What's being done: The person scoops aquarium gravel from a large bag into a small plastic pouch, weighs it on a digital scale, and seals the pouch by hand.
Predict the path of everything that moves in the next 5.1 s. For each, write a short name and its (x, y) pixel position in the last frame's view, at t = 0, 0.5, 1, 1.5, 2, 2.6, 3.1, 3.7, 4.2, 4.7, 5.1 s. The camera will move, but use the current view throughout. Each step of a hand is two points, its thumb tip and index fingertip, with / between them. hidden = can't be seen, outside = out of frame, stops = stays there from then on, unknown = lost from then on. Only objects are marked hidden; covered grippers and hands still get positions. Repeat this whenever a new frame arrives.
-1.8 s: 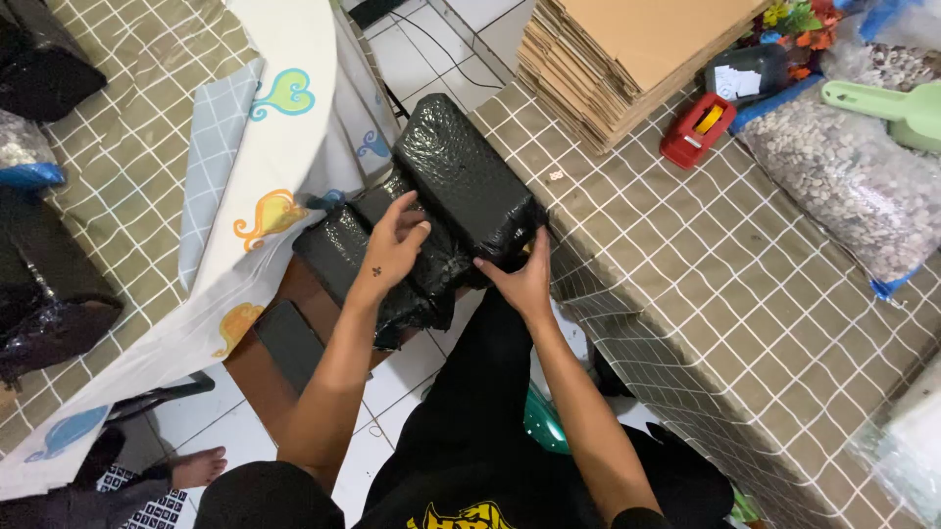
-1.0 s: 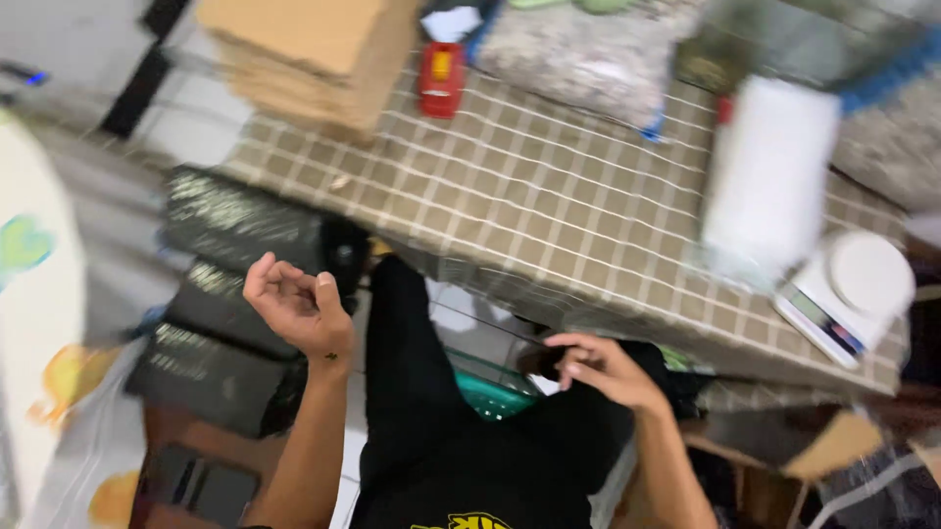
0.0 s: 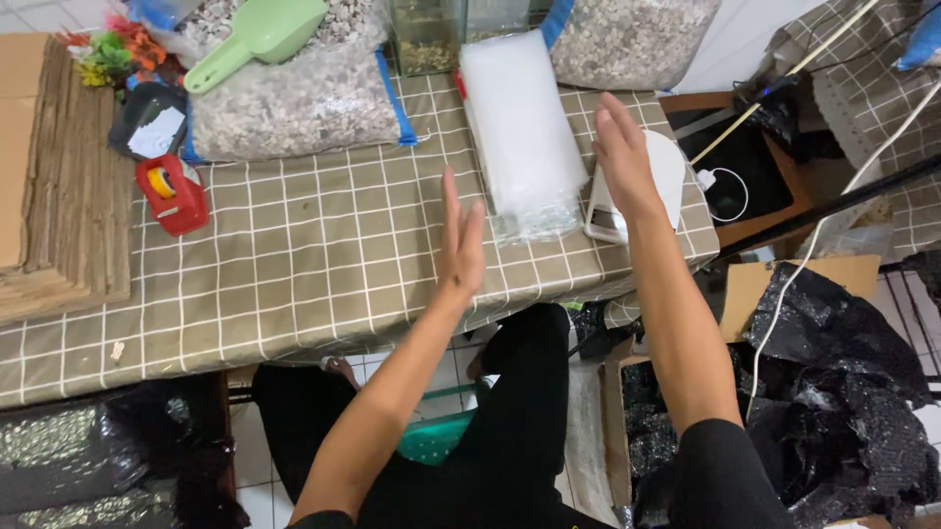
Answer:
left hand: (475, 203)/(445, 170) (506, 158)/(474, 146) (477, 91)/(441, 92) (473, 97)/(434, 93) (415, 205)/(419, 189) (420, 244)/(426, 236) (418, 249)/(423, 244) (427, 249)/(430, 238) (418, 245)/(426, 239) stops
right hand: (603, 114)/(603, 96) (555, 89)/(541, 86) (562, 51)/(530, 50) (579, 53)/(554, 54) (689, 262)/(649, 252) (666, 420)/(675, 418) (631, 431)/(640, 430) (599, 212)/(601, 203) (518, 153)/(523, 148) (529, 138)/(533, 136) (504, 142)/(507, 139)

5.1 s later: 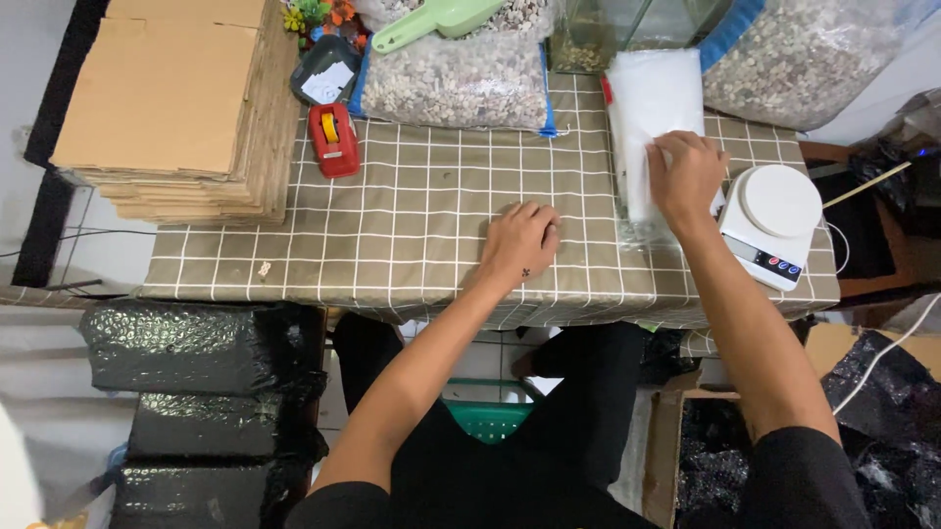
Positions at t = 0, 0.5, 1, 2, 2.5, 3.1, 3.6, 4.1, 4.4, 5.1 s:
small clear plastic pouch: hidden (680, 102) (561, 201) (484, 203) (491, 206) (505, 231) (504, 223) (533, 210) (525, 202) (518, 206)
left hand: (551, 226)/(555, 224) (539, 207)/(534, 184) (489, 182)/(480, 186) (422, 177)/(412, 159) (532, 255)/(513, 213) (538, 266)/(525, 251) (508, 244)/(517, 234) (539, 276)/(520, 225) (499, 242)/(511, 226) (439, 85)/(418, 54)
right hand: (651, 145)/(653, 143) (698, 106)/(685, 116) (666, 160)/(594, 189) (566, 227)/(554, 220) (553, 218)/(550, 188) (565, 225)/(566, 207) (540, 262)/(541, 213) (555, 232)/(544, 208) (551, 248)/(544, 214) (587, 237)/(566, 216)

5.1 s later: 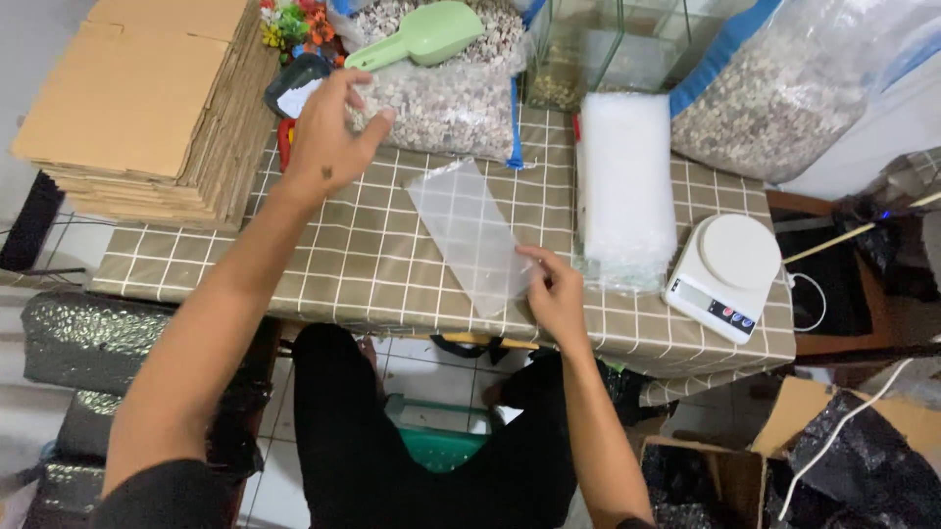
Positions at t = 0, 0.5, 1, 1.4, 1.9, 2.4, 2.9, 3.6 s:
light green plastic scoop: (426, 37) (434, 29) (465, 17) (467, 25) (469, 19) (453, 22) (493, 20) (445, 11)
left hand: (389, 113)/(372, 82) (397, 49)/(386, 21) (423, 15)/(408, 49) (437, 26)/(414, 47) (445, 4)/(417, 8) (428, 15)/(400, 14) (463, 16)/(444, 51) (417, 2)/(392, 2)

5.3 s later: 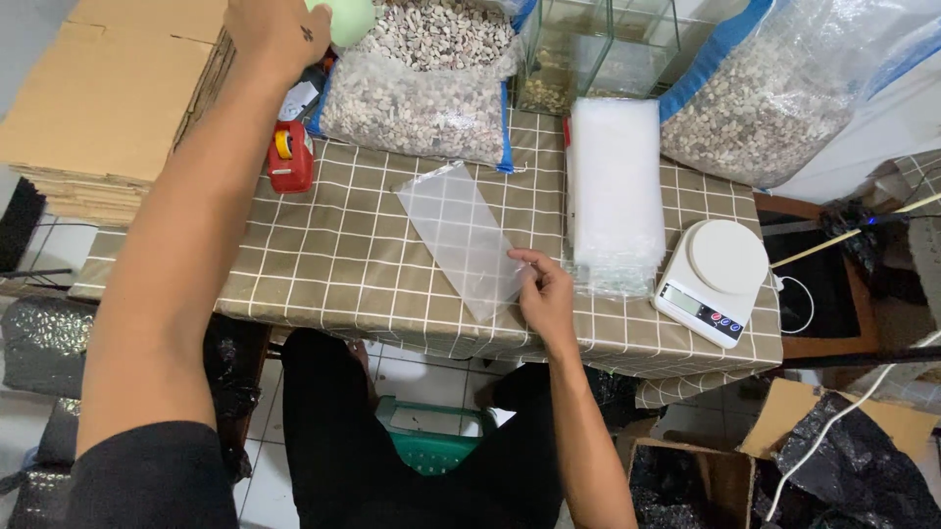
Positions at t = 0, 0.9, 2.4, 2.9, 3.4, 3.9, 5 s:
light green plastic scoop: (344, 18) (343, 10) hidden hidden (416, 49) (426, 60) (413, 54)
left hand: (324, 8)/outside (341, 15)/(311, 4) unknown
right hand: (526, 270)/(510, 254) (526, 273)/(509, 253) (529, 271)/(508, 248) (527, 270)/(508, 247) (526, 281)/(506, 256) (519, 278)/(501, 262) (501, 274)/(489, 262)

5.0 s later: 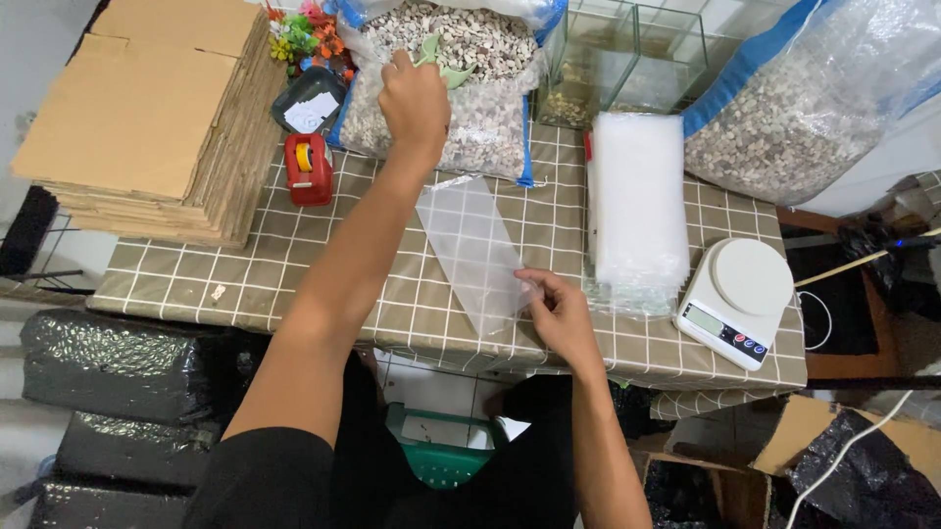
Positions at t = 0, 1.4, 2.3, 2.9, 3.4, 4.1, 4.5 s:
small clear plastic pouch: (475, 254) (515, 254) (500, 250) (548, 250) (531, 236) (490, 229) (458, 266)
light green plastic scoop: (438, 65) (426, 63) (407, 61) (420, 79) (440, 163) (409, 280) (416, 259)
left hand: (433, 78)/(429, 85) (413, 90)/(417, 72) (386, 102)/(386, 85) (388, 127)/(389, 107) (391, 211)/(397, 197) (348, 325)/(360, 319) (353, 302)/(364, 290)
right hand: (526, 288)/(514, 276) (576, 265)/(551, 256) (548, 254)/(573, 242) (599, 245)/(595, 243) (524, 257)/(522, 256) (490, 251)/(488, 260) (473, 263)/(479, 283)

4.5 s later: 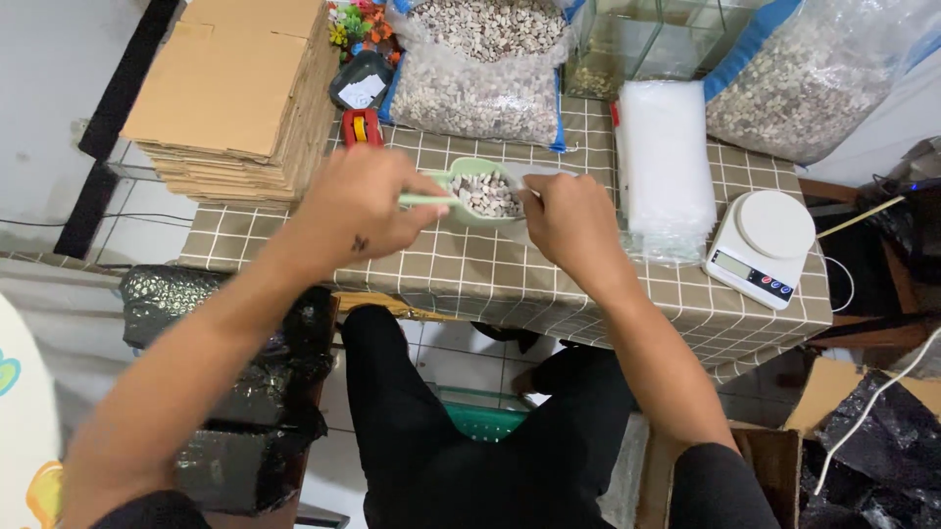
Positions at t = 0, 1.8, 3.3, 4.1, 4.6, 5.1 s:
small clear plastic pouch: (515, 198) (573, 183) (760, 176) (792, 215) (794, 286) (707, 191)
light green plastic scoop: (478, 193) (522, 35) stops
left hand: (434, 218)/(441, 211) (548, 36)/(554, 62) (757, 312)/(759, 218) (705, 291)/(686, 287) (700, 345)/(683, 327) (697, 284)/(683, 270)
right hand: (528, 194)/(533, 214) (612, 180)/(603, 182) (755, 201)/(741, 225) outside (831, 201)/(809, 192) outside

